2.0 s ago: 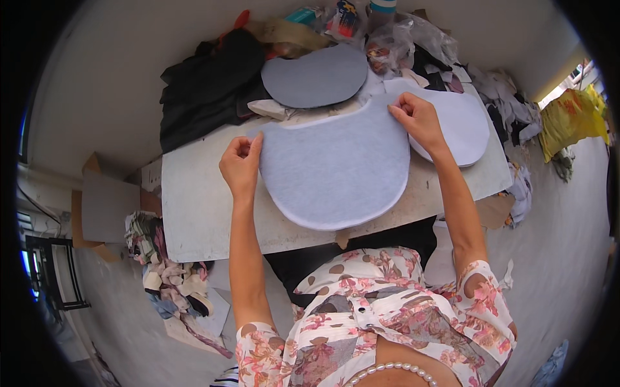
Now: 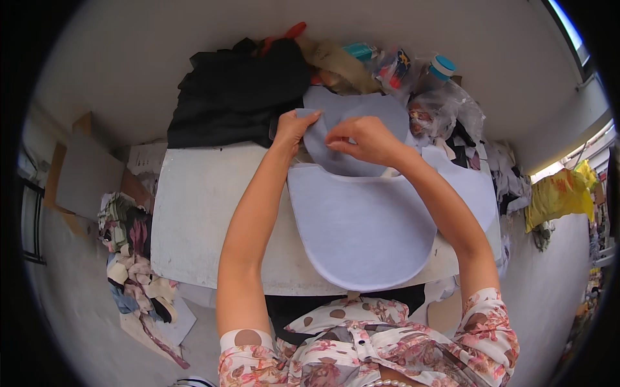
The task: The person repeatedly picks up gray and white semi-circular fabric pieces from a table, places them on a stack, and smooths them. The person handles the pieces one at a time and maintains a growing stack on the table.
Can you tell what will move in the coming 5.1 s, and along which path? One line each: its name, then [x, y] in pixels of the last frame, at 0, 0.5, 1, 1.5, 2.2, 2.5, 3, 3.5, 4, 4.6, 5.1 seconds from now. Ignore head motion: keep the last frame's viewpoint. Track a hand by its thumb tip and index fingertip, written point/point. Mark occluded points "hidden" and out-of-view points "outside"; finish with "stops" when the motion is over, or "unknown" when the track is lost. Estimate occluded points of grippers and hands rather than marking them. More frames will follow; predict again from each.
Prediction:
gray semi-circular fabric piece: [356, 121] [367, 130] [419, 170] [403, 241] [365, 224] [389, 237] stops
white semi-circular fabric piece: [465, 192] [465, 192] [465, 192] [465, 192] [465, 192] [465, 192] [465, 192] [463, 200] [484, 210] [504, 198] [489, 240]
left hand: [320, 102]/[315, 112] [313, 78]/[312, 65] [264, 81]/[280, 81] [260, 176]/[270, 166] [293, 166]/[280, 177] [309, 180]/[291, 155] [332, 206]/[326, 172] [417, 180]/[416, 164] [478, 162]/[471, 161] [483, 142]/[479, 134] [354, 170]/[366, 123]
right hand: [339, 141]/[327, 130] [406, 127]/[405, 112] [498, 132]/[480, 127] [482, 181]/[466, 182] [423, 173]/[433, 176] [421, 181]/[435, 156] [424, 175]/[428, 159] [432, 165]/[433, 164] [484, 177]/[491, 161] [513, 213]/[518, 210] [499, 217]/[512, 194]

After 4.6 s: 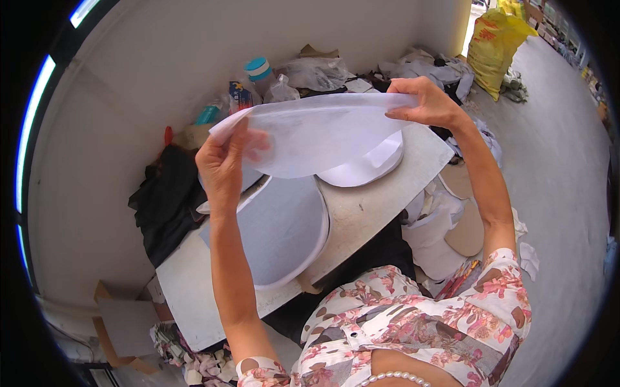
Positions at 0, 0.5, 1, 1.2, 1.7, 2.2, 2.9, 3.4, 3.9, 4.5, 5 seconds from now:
white semi-circular fabric piece: [315, 134] [221, 219] [219, 249] [213, 252] [254, 257] [274, 237] stops
gray semi-circular fabric piece: [249, 176] [249, 176] [249, 176] [249, 176] [249, 176] [249, 176] [249, 176] [243, 161] [236, 163] [221, 182] [210, 185]
left hand: [245, 125]/[250, 117] [153, 240]/[148, 216] [160, 264]/[145, 243] [152, 281]/[150, 268] [181, 253]/[188, 253] [213, 237]/[214, 242] [257, 249]/[240, 227] [208, 232]/[205, 226] [203, 180]/[221, 190] [177, 183]/[171, 170] [130, 222]/[138, 212]
right hand: [390, 116]/[395, 109] [318, 155]/[312, 125] [293, 177]/[282, 151] [298, 159]/[302, 153] [290, 157]/[293, 147] [295, 171]/[295, 153] [291, 206]/[276, 182] [233, 186]/[234, 180] [229, 185]/[228, 185] [246, 153]/[241, 142] [265, 98]/[256, 102]

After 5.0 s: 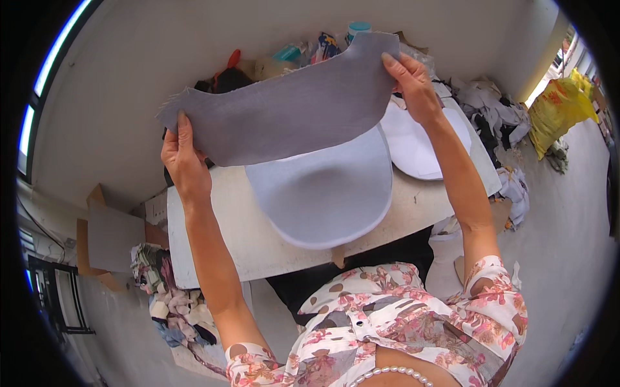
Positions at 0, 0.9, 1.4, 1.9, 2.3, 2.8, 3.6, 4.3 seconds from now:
gray semi-circular fabric piece: [291, 114] [325, 194] stops
white semi-circular fabric piece: [421, 143] [421, 143] [421, 143] [421, 143] [421, 143] [436, 143] [440, 142] [448, 132]
left hand: [180, 118]/[193, 112] [254, 167]/[254, 179] [255, 172]/[238, 165] [296, 190]/[286, 164] [274, 160]/[270, 142] [349, 119]/[346, 115] [387, 102]/[372, 112] [411, 82]/[410, 88]
right hand: [386, 59]/[371, 58] [378, 132]/[384, 139] [371, 136]/[376, 116] [356, 161]/[352, 134] [389, 119]/[395, 117] [389, 122]/[394, 122] [403, 120]/[402, 118] [455, 116]/[450, 108]

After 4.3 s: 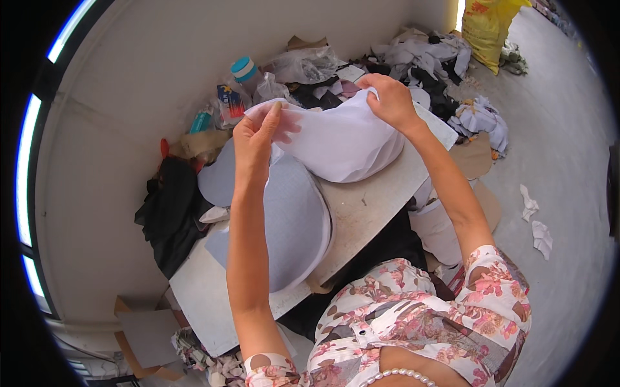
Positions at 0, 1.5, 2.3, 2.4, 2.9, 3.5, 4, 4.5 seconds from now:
white semi-circular fabric piece: [334, 137] [185, 252] [251, 285] [261, 276] [270, 248] [273, 241] stops
white semi-circular fabric piece: hidden [345, 190] [345, 190] [345, 190] [345, 190] [345, 190] [345, 190] [339, 149]
left hand: [281, 106]/[288, 109] [147, 138]/[170, 128] [192, 280]/[200, 279] [203, 270]/[211, 268] [219, 248]/[221, 253] [222, 249]/[208, 246] [264, 251]/[245, 232] [265, 252]/[245, 232]
right hand: [363, 97]/[354, 91] [270, 161]/[237, 124] [294, 194]/[295, 198] [296, 189]/[300, 191] [297, 170]/[310, 168] [289, 173]/[286, 148] [303, 183]/[290, 153] [351, 126]/[335, 103]

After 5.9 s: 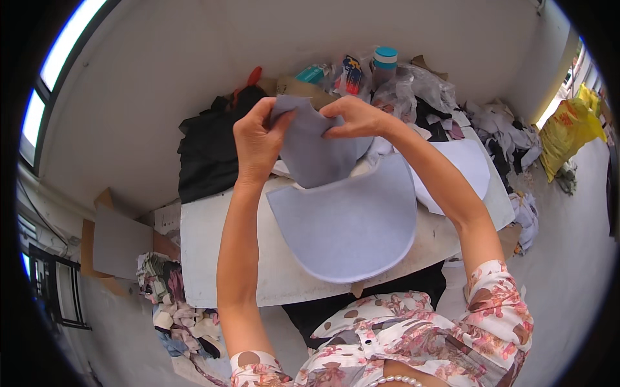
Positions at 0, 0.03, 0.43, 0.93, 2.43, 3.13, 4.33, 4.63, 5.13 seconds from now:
gray semi-circular fabric piece: [318, 145] [313, 145] [310, 139] [336, 219] [354, 223] stops
white semi-circular fabric piece: [448, 174] [448, 174] [448, 174] [448, 174] [448, 174] [439, 175] [472, 169] [428, 182] [359, 249]
left hand: [291, 114]/[288, 107] [284, 110]/[283, 104] [215, 114]/[218, 111] [200, 192]/[204, 181] [316, 216]/[310, 191] [295, 194]/[290, 176] [416, 105]/[408, 98] [319, 137]/[316, 130] [243, 219]/[246, 217]
right hand: [329, 136]/[321, 121] [334, 135]/[331, 124] [393, 114]/[391, 102] [444, 135]/[430, 120] [368, 201]/[363, 167] [425, 151]/[429, 147] [474, 187]/[472, 184] [479, 194]/[489, 177] [437, 189]/[441, 166]

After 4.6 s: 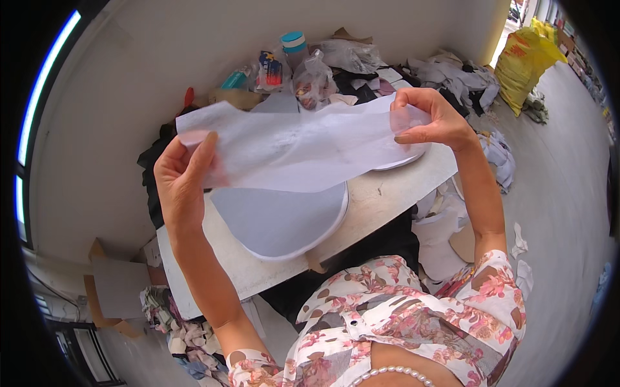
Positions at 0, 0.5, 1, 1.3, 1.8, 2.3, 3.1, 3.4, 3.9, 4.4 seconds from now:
white semi-circular fabric piece: [295, 147] [277, 227] [291, 214] [294, 209] [298, 207] stops
left hand: [206, 141]/[207, 135] [187, 226]/[191, 224] [222, 209]/[223, 216] [226, 206]/[224, 214] [242, 210]/[221, 193] [268, 214]/[255, 190] [304, 225]/[298, 193] [283, 219]/[273, 186] [273, 215]/[262, 185] [234, 271]/[218, 262]
right hand: [397, 142]/[406, 122] [349, 150]/[348, 126] [330, 149]/[327, 131] [329, 146]/[326, 125] [315, 158]/[308, 125] [312, 175]/[300, 148] [286, 188]/[271, 156] [285, 202]/[272, 175] [293, 181]/[285, 154] [363, 122]/[360, 112]

